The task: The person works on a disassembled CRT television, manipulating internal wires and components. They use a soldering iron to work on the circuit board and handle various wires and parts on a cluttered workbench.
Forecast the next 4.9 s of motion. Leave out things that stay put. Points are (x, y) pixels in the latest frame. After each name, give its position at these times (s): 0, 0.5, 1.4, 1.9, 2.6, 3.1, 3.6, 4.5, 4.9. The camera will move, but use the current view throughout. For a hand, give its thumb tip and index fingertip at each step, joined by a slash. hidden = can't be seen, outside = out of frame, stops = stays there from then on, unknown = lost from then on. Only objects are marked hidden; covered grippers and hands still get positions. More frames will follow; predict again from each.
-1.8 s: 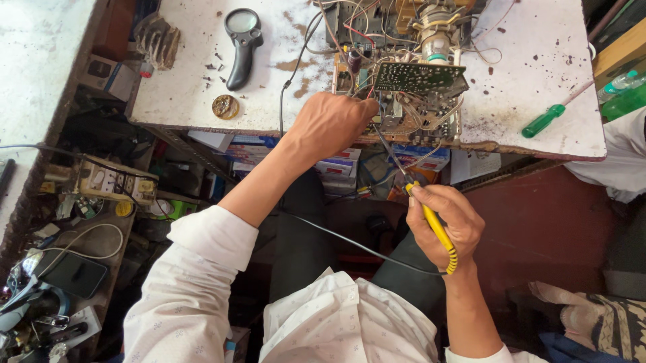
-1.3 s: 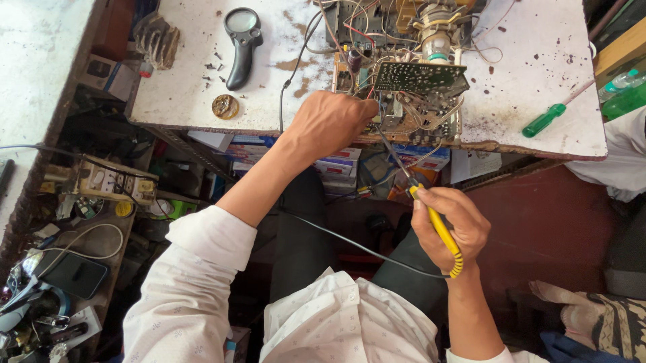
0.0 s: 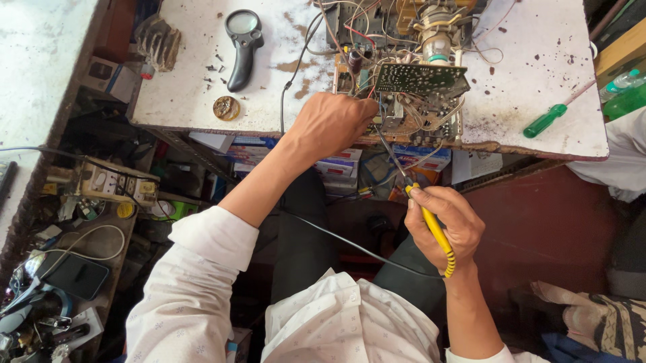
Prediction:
yellow soldering iron: (416, 194) (419, 197) (435, 204) (494, 182) (460, 152) (485, 171) (497, 203) (437, 180) (473, 183)
small round flux tin: (226, 108) (226, 108) (226, 108) (226, 108) (226, 108) (226, 108) (225, 112) (392, 174) (427, 171)
thin red wire: (371, 93) (372, 92) (372, 90) (396, 102) (398, 107) (374, 88) (369, 85) (369, 85) (375, 79)
left hand: (368, 119)/(361, 117) (368, 119)/(362, 116) (376, 120)/(375, 114) (414, 138)/(416, 131) (408, 141)/(410, 136) (349, 120)/(365, 104) (232, 119)/(201, 100) (409, 184)/(376, 167) (359, 92)/(357, 79)
right hand: (412, 197)/(416, 191) (417, 197)/(422, 191) (441, 209)/(447, 202) (472, 192)/(475, 187) (428, 154)/(443, 160) (454, 176)/(467, 178) (473, 190)/(485, 193) (388, 187)/(421, 187) (407, 183)/(453, 186)

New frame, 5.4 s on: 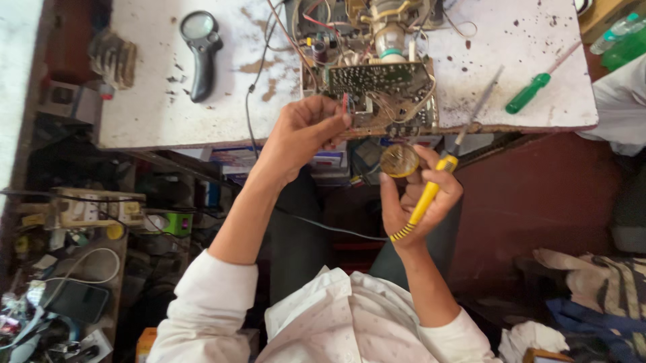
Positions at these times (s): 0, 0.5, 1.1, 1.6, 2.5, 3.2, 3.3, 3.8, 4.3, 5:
yellow soldering iron: (447, 164) (434, 155) (430, 154) (450, 167) (408, 202) (524, 212) (526, 208) (529, 214) (446, 221) (430, 218)
small round flux tin: (399, 160) (385, 150) (380, 151) (398, 160) (238, 169) (186, 132) stops
thin red wire: (345, 102) (360, 106) (361, 106) (348, 102) (343, 78) (343, 78) (343, 78) (345, 64) (356, 100) (356, 103)
left hand: (349, 115)/(346, 118) (369, 132)/(366, 126) (367, 134)/(365, 128) (357, 123)/(356, 119) (254, 172)/(234, 155) (289, 136)/(299, 117) (318, 119)/(331, 98) (329, 92)/(333, 89) (356, 129)/(355, 123) (361, 134)/(361, 128)
right hand: (384, 176)/(429, 172) (372, 167)/(413, 163) (368, 169)/(408, 165) (385, 174)/(427, 173) (372, 218)/(397, 208) (537, 225)/(531, 200) (540, 225)/(529, 205) (537, 229)/(534, 210) (457, 232)/(458, 215) (437, 222)/(438, 208)

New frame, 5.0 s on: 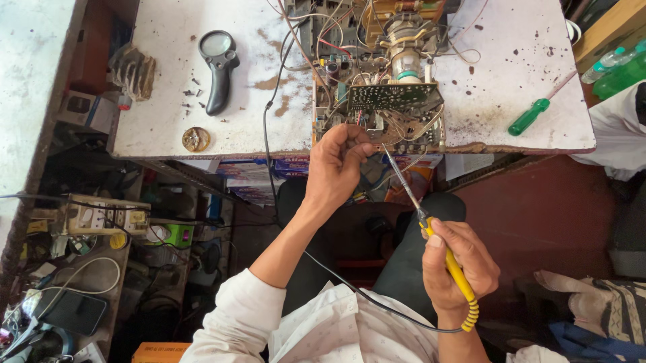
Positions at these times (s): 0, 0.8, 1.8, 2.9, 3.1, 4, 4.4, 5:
yellow soldering iron: (430, 228) (425, 227) (420, 227) (437, 233) (438, 233) (396, 213) stops
thin red wire: (359, 117) (358, 117) (355, 120) (343, 103) (355, 114) (361, 115) stops
left hand: (364, 146)/(364, 141) (362, 146)/(361, 138) (361, 147)/(360, 139) (345, 127)/(336, 115) (346, 131)/(348, 122) (348, 130)/(359, 117) stops
right hand: (437, 232)/(437, 218) (432, 231)/(433, 219) (426, 230)/(428, 216) (448, 238)/(449, 225) (448, 238)/(449, 225) (396, 217)/(402, 207) (393, 215)/(398, 205) (391, 215)/(396, 206)

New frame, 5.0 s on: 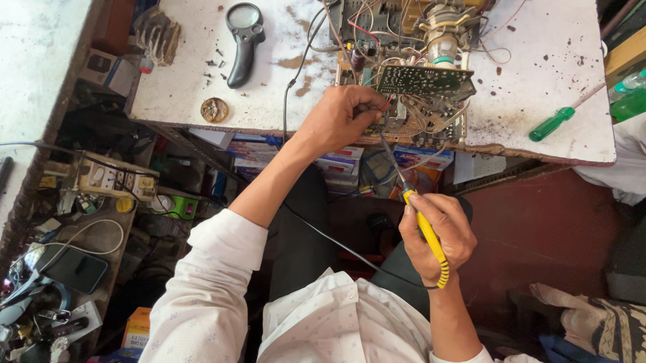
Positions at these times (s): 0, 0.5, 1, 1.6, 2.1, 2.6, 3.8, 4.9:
yellow soldering iron: (412, 199) (412, 199) (411, 199) (414, 200) (416, 203) (416, 203) (422, 210) (439, 232)
thin red wire: (388, 103) (388, 102) (387, 102) (388, 100) (389, 99) (389, 99) (387, 100) (391, 63)
left hand: (374, 116)/(385, 105) (375, 116)/(382, 107) (374, 116)/(381, 107) (374, 115)/(382, 106) (374, 117)/(381, 107) (376, 117)/(381, 106) (374, 116)/(381, 106) (365, 98)/(384, 85)
right hand: (408, 203)/(416, 194) (407, 204)/(413, 194) (408, 204)/(414, 194) (411, 207)/(416, 196) (415, 209)/(420, 198) (415, 211)/(421, 200) (422, 219)/(429, 207) (443, 262)/(449, 237)

